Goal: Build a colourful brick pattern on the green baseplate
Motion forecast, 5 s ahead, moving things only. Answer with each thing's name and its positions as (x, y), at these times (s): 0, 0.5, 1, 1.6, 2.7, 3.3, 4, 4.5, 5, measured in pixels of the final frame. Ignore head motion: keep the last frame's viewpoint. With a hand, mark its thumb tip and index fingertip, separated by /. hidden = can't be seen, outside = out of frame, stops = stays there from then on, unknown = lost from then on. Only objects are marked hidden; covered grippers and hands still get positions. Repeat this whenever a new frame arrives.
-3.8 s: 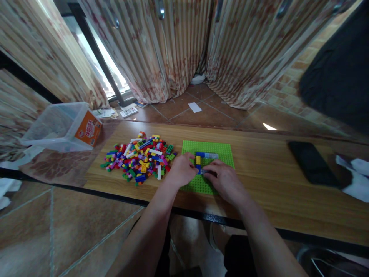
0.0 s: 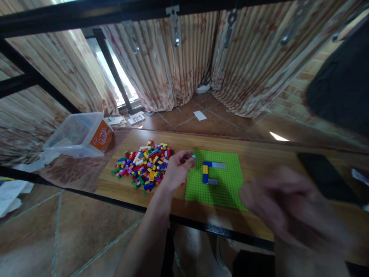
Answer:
dark green brick: (193, 156) (211, 168) (213, 165) (177, 151) (229, 181) (223, 182) stops
left hand: (195, 159)/(196, 154) (213, 167)/(212, 165) (217, 167)/(215, 163) (180, 152)/(177, 150) (212, 168)/(211, 172) (212, 175)/(217, 173) (217, 181)/(221, 170) (217, 181)/(223, 166) (220, 183)/(223, 171)
right hand: (269, 189)/(242, 180) (210, 178)/(206, 162) (212, 172)/(212, 161) (183, 182)/(177, 180) (229, 184)/(228, 182) (225, 186)/(224, 184) stops

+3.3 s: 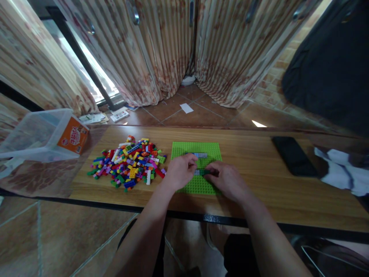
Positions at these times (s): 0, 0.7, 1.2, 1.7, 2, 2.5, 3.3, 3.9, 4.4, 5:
yellow brick: hidden hidden hidden hidden hidden hidden hidden (157, 159) (189, 163) (207, 163)
left hand: (194, 166)/(198, 164) (199, 172)/(203, 160) (199, 171)/(204, 157) (202, 173)/(204, 162) (199, 168)/(203, 161) (168, 151)/(172, 145) (134, 176)/(133, 171) (159, 163)/(158, 158) (190, 164)/(189, 158) (190, 166)/(194, 158)
right hand: (207, 176)/(205, 174) (205, 176)/(205, 174) (205, 175)/(205, 174) (206, 175)/(204, 174) (205, 176)/(205, 176) (207, 173)/(209, 170) (223, 149)/(225, 151) (198, 160)/(198, 156) (190, 168)/(189, 161) (208, 166)/(204, 160)

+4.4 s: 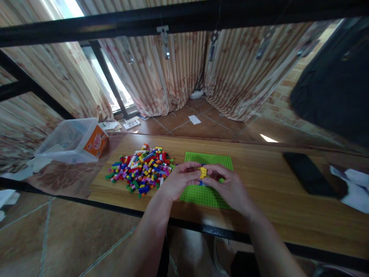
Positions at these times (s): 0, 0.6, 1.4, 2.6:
yellow brick: (203, 172) (218, 174) stops
left hand: (205, 174)/(202, 168) (202, 176)/(206, 168) (210, 179)/(214, 171) (214, 184)/(216, 173)
right hand: (204, 178)/(202, 171) (220, 177)/(216, 171) (219, 172)/(218, 177) (217, 171)/(218, 176)

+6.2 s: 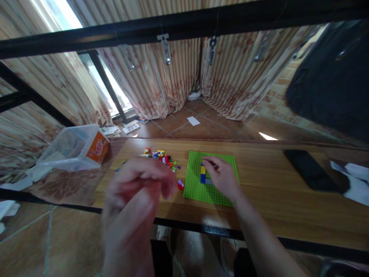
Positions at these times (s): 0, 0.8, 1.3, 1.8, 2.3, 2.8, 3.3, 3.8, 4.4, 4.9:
left hand: (171, 173)/(176, 169) (212, 181)/(216, 171) (212, 181)/(216, 170) (214, 181)/(217, 171) (216, 182)/(219, 178) (213, 182)/(216, 174) (221, 191)/(220, 178) (222, 192)/(220, 177) (219, 192)/(220, 178) (208, 180)/(209, 165)
right hand: (204, 162)/(201, 161) (218, 176)/(219, 178) (225, 175)/(223, 179) (222, 175)/(226, 185) (222, 176)/(222, 182) (225, 175)/(225, 183) (223, 174)/(225, 182) (222, 174)/(224, 184) (223, 174)/(223, 183) (233, 169)/(231, 177)

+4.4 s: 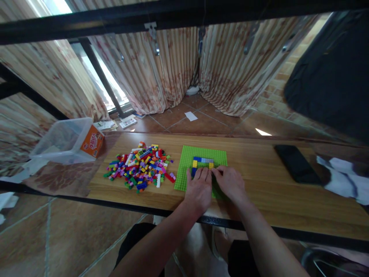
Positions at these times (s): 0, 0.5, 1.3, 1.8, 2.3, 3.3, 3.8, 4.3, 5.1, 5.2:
left hand: (208, 184)/(211, 171) (198, 172)/(200, 159) (205, 176)/(197, 162) (209, 176)/(198, 161) (209, 176)/(197, 161) (189, 164)/(191, 157) (168, 154)/(169, 150) (155, 151)/(156, 148) (145, 150)/(146, 149) (146, 150)/(146, 149)
right hand: (213, 168)/(214, 176) (224, 163)/(222, 170) (217, 177)/(216, 180) (217, 177)/(216, 181) (217, 177)/(216, 181) (227, 160)/(224, 164) (210, 171)/(215, 173) (210, 172)/(216, 175) (169, 179)/(168, 175) (168, 179)/(167, 176)

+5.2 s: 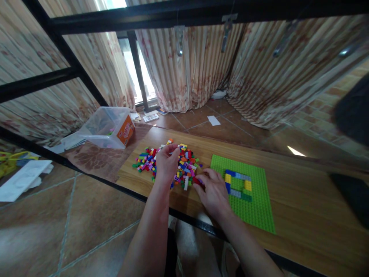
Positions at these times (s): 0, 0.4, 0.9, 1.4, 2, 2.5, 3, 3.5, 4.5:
long red brick: (197, 181) (200, 177) (224, 170) (233, 172) (237, 176) (235, 175) (237, 177) (241, 178) (241, 178)
left hand: (181, 149)/(180, 147) (186, 150)/(184, 148) (211, 163)/(214, 161) (230, 171)/(233, 171) (225, 176)/(229, 171) (225, 176)/(230, 174) (227, 180)/(233, 176) (230, 183)/(234, 177) (230, 183)/(234, 177)
right hand: (196, 183)/(195, 179) (199, 177)/(197, 178) (226, 167)/(219, 166) (237, 175)/(230, 173) (242, 177)/(238, 178) (241, 177)/(237, 178) (242, 177)/(239, 180) (250, 175)/(247, 175) (247, 176)/(244, 177)

